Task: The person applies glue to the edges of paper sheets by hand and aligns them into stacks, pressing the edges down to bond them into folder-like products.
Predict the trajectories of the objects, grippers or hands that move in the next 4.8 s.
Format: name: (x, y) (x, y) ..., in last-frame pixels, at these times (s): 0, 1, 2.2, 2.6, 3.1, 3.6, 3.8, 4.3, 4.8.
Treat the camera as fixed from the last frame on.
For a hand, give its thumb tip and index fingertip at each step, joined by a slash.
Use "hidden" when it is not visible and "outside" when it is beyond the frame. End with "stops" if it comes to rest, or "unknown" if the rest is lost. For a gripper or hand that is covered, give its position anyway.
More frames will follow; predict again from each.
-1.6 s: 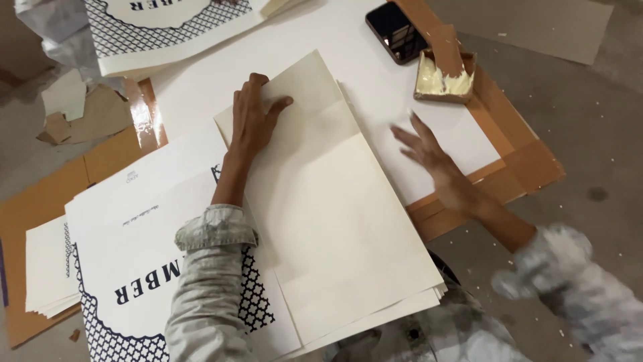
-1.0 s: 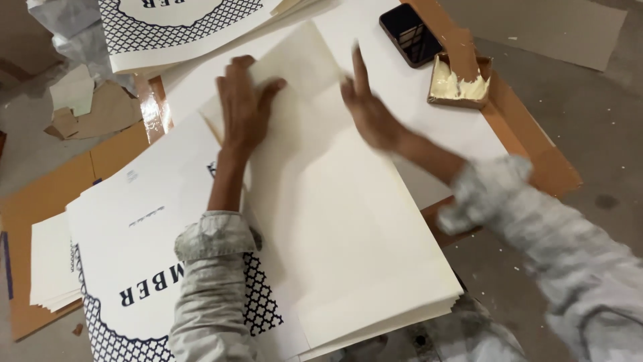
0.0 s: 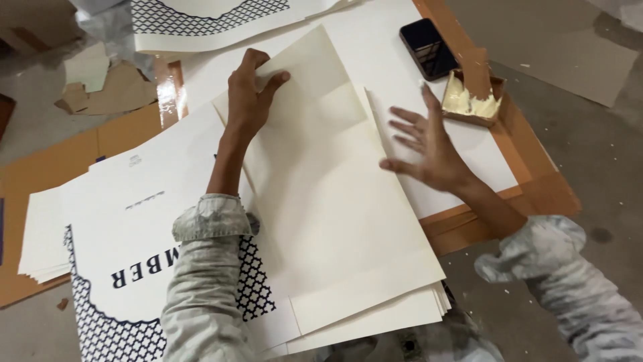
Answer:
AMBER printed paper sheet: (251, 211) (280, 211) (275, 225) (279, 217) (277, 221) (251, 157) (264, 173) (261, 177) (260, 178)
left hand: (288, 72)/(267, 62) (247, 131)/(230, 91) (270, 127)/(252, 92) (269, 124)/(251, 95) (267, 122)/(248, 91) (240, 54)/(212, 20) (258, 76)/(235, 47) (261, 85)/(240, 58) (262, 82)/(241, 56)
right hand: (382, 164)/(425, 84) (390, 149)/(414, 87) (388, 152)/(407, 100) (389, 153)/(406, 99) (390, 150)/(412, 96) (434, 117)/(458, 70) (428, 125)/(465, 72) (412, 132)/(444, 76) (406, 135)/(438, 78)

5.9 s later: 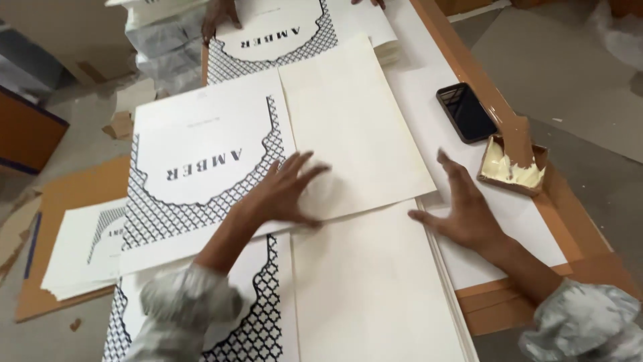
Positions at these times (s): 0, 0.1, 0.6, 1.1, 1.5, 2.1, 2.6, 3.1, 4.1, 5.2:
AMBER printed paper sheet: (281, 151) (279, 148) (294, 129) (276, 85) stops
left hand: (321, 226)/(328, 165) (316, 236)/(319, 186) (321, 196)/(319, 167) (356, 192)/(350, 167) (358, 195)/(350, 159) (364, 198)/(353, 156) (359, 197)/(349, 157) (358, 197)/(348, 157) (379, 181)/(369, 147) (378, 181)/(369, 147)
right hand: (411, 216)/(444, 151) (405, 203)/(451, 139) (404, 138)/(432, 101) (482, 171)/(491, 145) (482, 183)/(488, 169) (484, 185)/(493, 164) (426, 171)/(419, 148) (404, 153)/(391, 140) (407, 158)/(391, 148) (438, 243)/(414, 223)

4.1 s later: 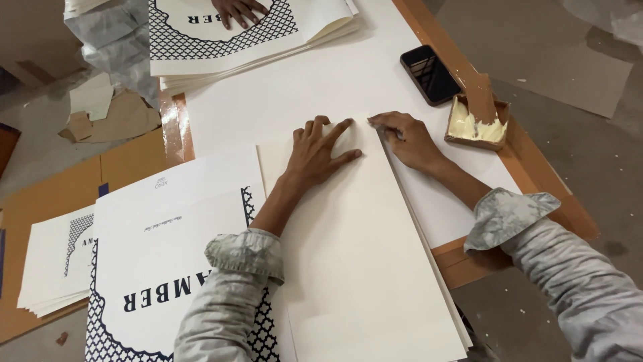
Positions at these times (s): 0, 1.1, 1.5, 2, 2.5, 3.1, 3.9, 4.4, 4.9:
right hand: (387, 131)/(371, 122) (422, 213)/(398, 196) (434, 271)/(417, 245) (475, 322)/(441, 304) (471, 347)/(455, 330) (478, 351)/(463, 342) (385, 132)/(358, 117) (427, 250)/(399, 242) (475, 323)/(435, 321)

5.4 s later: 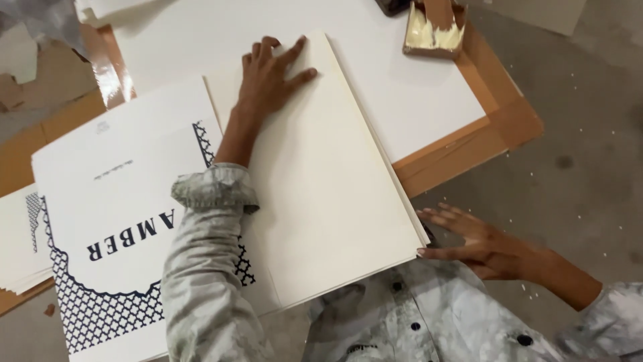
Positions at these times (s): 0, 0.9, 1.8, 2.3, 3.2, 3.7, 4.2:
AMBER printed paper sheet: (231, 191) (231, 191) (231, 191) (231, 191) (231, 191) (217, 176) (211, 82)
right hand: (459, 253)/(418, 255) (344, 51)/(313, 30) (458, 241)/(410, 241) (411, 150)/(388, 127) (430, 216)/(392, 216) (471, 217)/(487, 176) (439, 139)/(443, 93)

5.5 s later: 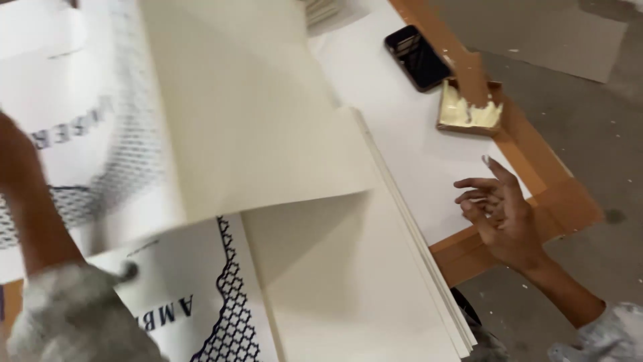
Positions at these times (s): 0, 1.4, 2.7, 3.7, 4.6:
AMBER printed paper sheet: (166, 111) (181, 68) (181, 68) hidden hidden
AMBER printed paper sheet: (261, 287) (261, 287) (261, 287) (224, 294) (235, 286)
left hand: (84, 122)/(81, 123) (319, 173)/(288, 128) (317, 174)/(286, 130) (325, 173)/(293, 123) (323, 169)/(289, 122)
right hand: (464, 205)/(481, 161) (436, 129)/(437, 109) (431, 137)/(439, 112) (342, 119)/(339, 94) (342, 124)/(317, 110)

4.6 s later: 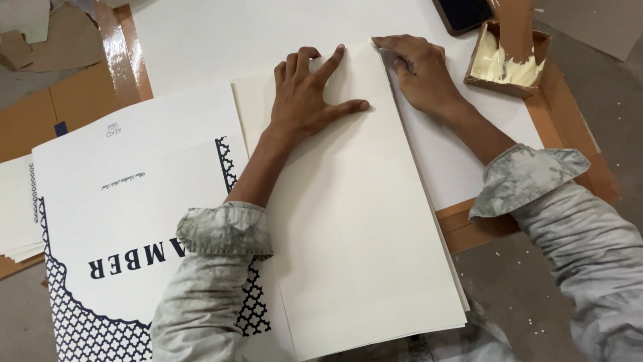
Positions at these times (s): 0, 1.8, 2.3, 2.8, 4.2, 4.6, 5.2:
left hand: (369, 110)/(339, 49) (355, 97)/(335, 55) unknown
right hand: (398, 62)/(374, 40) (473, 270)/(443, 259) (469, 300)/(450, 291) (486, 288)/(478, 285) (471, 256)/(427, 268) (506, 299)/(474, 312) (396, 68)/(360, 48)

